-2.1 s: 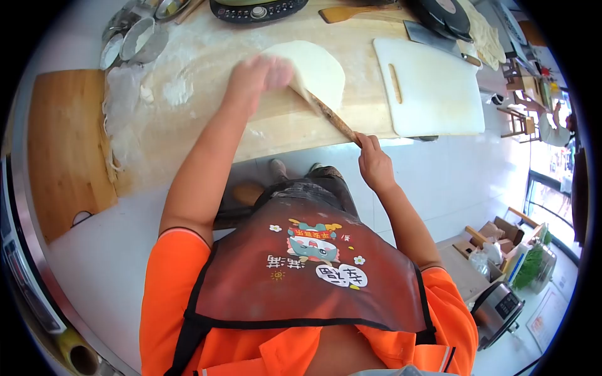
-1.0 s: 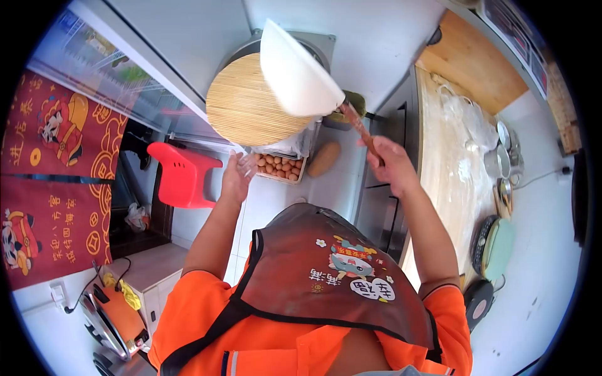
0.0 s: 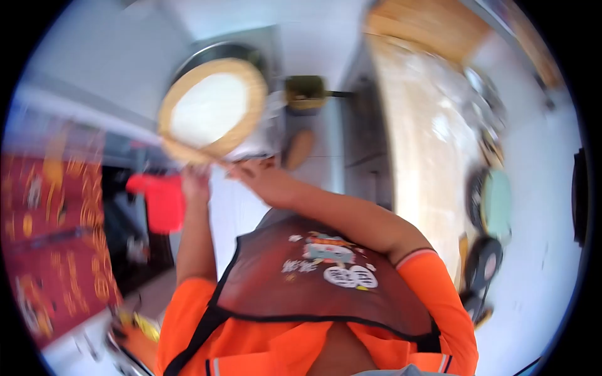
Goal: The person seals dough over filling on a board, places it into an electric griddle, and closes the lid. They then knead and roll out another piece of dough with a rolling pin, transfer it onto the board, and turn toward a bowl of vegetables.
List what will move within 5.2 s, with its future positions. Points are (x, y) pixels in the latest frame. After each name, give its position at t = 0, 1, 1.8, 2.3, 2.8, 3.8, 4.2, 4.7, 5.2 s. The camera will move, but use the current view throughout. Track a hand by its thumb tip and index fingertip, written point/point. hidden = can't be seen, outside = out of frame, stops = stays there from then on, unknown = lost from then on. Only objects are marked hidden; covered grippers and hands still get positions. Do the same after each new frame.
tapered wooden rolling pin: (209, 157) (445, 222) (450, 224) (450, 224) (450, 224) (450, 224) (450, 224) (437, 231) (434, 228)
piece of white dough: hidden (436, 101) hidden hidden (437, 192) (442, 157) (442, 157) (438, 163) (425, 176)
left hand: (185, 166)/(195, 157) (437, 107)/(442, 96) (444, 148)/(444, 155) (429, 120)/(442, 111) (407, 142)/(421, 120) (468, 117)/(468, 118) (469, 129)/(470, 133) (433, 166)/(446, 162) (414, 187)/(435, 186)
right hand: (259, 183)/(232, 168) (423, 234)/(439, 230) (444, 148)/(453, 149) (419, 162)/(437, 157) (440, 193)/(440, 192) (443, 187)/(456, 187) (441, 232)/(448, 233) (422, 245)/(430, 245) (420, 246)/(430, 243)

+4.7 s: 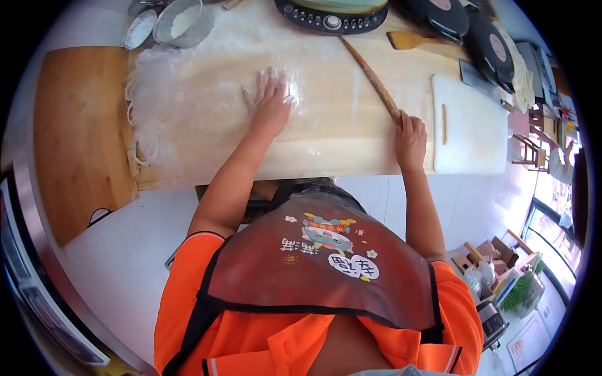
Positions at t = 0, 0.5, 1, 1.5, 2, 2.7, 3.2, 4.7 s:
tapered wooden rolling pin: (383, 92) (380, 108) (308, 99) (306, 93) (313, 98) (310, 119) (315, 99) (322, 136)
piece of white dough: (280, 92) (304, 125) (305, 111) stops
left hand: (286, 101)/(277, 75) (320, 144)/(319, 112) (265, 83)/(251, 63) (274, 72)/(255, 50) (278, 76)/(263, 53) (269, 96)/(260, 74) (271, 75)/(259, 54) (271, 127)/(263, 101)
right hand: (399, 126)/(402, 113) (402, 140)/(402, 125) (337, 81)/(345, 61) (347, 80)/(348, 56) (353, 95)/(355, 70) (351, 136)/(350, 106) (358, 109)/(356, 83) (355, 168)/(361, 129)

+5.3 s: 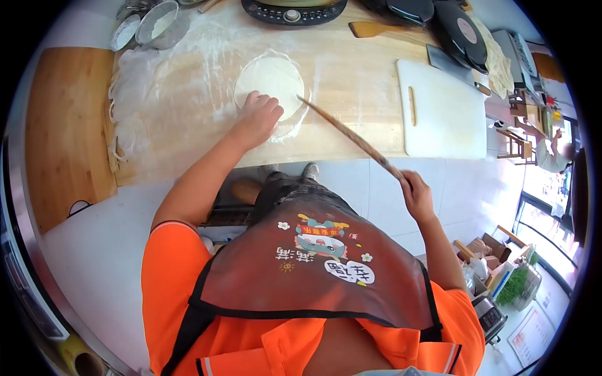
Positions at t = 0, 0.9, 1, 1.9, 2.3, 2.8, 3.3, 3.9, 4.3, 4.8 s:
tapered wooden rolling pin: (357, 140) (365, 97) (386, 108) (280, 116) (250, 151) (261, 133) (297, 123) (286, 101) (275, 114) (301, 124)
piece of white dough: (270, 86) (347, 64) (372, 71) (259, 90) (239, 112) (247, 112) (290, 83) (278, 85) (269, 93) (287, 88)
left hand: (274, 122)/(276, 117) (283, 109)/(275, 79) (330, 138)/(336, 106) (231, 85)/(226, 59) (221, 161)/(228, 136) (242, 108)/(241, 86) (311, 105)/(308, 80) (284, 72)/(282, 57) (265, 103)/(268, 80) (327, 118)/(337, 93)
right hand: (402, 179)/(402, 173) (388, 145)/(384, 148) (401, 156)/(396, 160) (319, 152)/(319, 143) (314, 193)/(300, 176) (303, 175)/(296, 155) (312, 186)/(313, 163) (341, 137)/(330, 119) (334, 141)/(321, 121) (325, 190)/(326, 166)

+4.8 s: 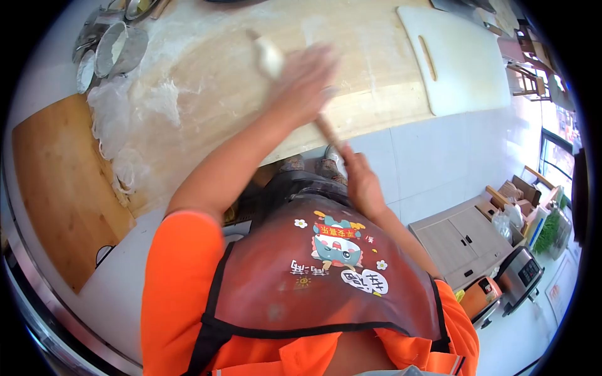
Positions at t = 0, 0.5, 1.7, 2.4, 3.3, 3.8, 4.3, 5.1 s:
tapered wooden rolling pin: (306, 105) (266, 94) (293, 114) (307, 75) (349, 62) (382, 96) (319, 77) (328, 114)
piece of white dough: (277, 68) (288, 64) (279, 84) (329, 54) (346, 46) (378, 62) (333, 55) (326, 64)
left hand: (334, 91)/(338, 60) (242, 73)/(244, 75) (294, 109)/(297, 77) (274, 48)/(281, 56) (345, 18)/outside (447, 112)/(464, 90) (279, 43)/(285, 55) (293, 127)/(307, 98)
right hand: (351, 172)/(346, 145) (293, 156)/(291, 127) (338, 174)/(337, 150) (333, 147)/(333, 117) (412, 114)/(401, 87) (393, 178)/(399, 153) (330, 153)/(338, 122) (398, 173)/(385, 151)

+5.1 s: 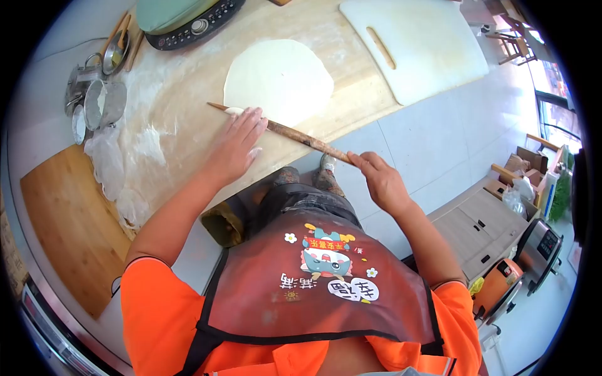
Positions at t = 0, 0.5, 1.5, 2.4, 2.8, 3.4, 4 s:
tapered wooden rolling pin: (287, 132) (265, 128) (298, 89) (258, 136) (321, 101) (296, 92) (290, 97)
piece of white dough: (278, 83) (259, 101) (281, 81) (253, 104) (303, 66) (275, 79) (273, 75)
left hand: (260, 150)/(266, 121) (262, 118)/(262, 89) (240, 87)/(252, 91) (257, 144)/(260, 114) (359, 78)/(361, 49) (225, 88)/(235, 91) (273, 73)/(265, 49)
right hand: (371, 174)/(351, 155) (312, 179)/(305, 157) (368, 131)/(353, 110) (306, 180)/(297, 156) (355, 178)/(354, 153) (375, 111)/(357, 93) (372, 114)/(349, 96)

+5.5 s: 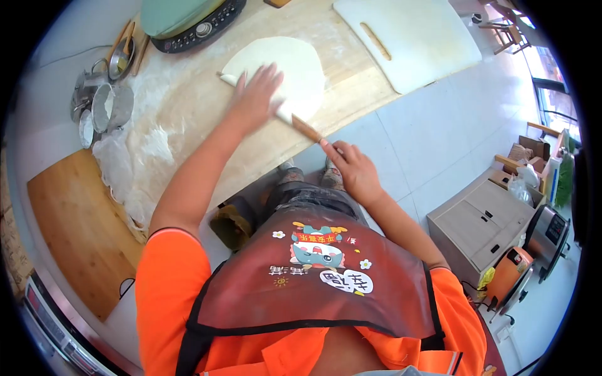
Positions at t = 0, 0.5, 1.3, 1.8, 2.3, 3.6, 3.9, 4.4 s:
tapered wooden rolling pin: (282, 114) (305, 110) (348, 84) (302, 84) (299, 106) (235, 122) (240, 112) (237, 49)
piece of white dough: (277, 78) (275, 84) (275, 84) (275, 84) (274, 77) (260, 89) stops
left hand: (278, 99)/(279, 74) (316, 106)/(326, 79) (285, 43)/(271, 29) (251, 124)/(244, 131) (293, 119)/(289, 90) (201, 140)/(191, 115) (209, 119)/(197, 95) (186, 61)/(172, 64)
right hand: (344, 166)/(324, 142) (328, 174)/(331, 153) (376, 141)/(375, 122) (377, 98)/(360, 83) (382, 113)/(363, 102) (266, 184)/(261, 161) (313, 130)/(297, 116) (283, 30)/(270, 25)

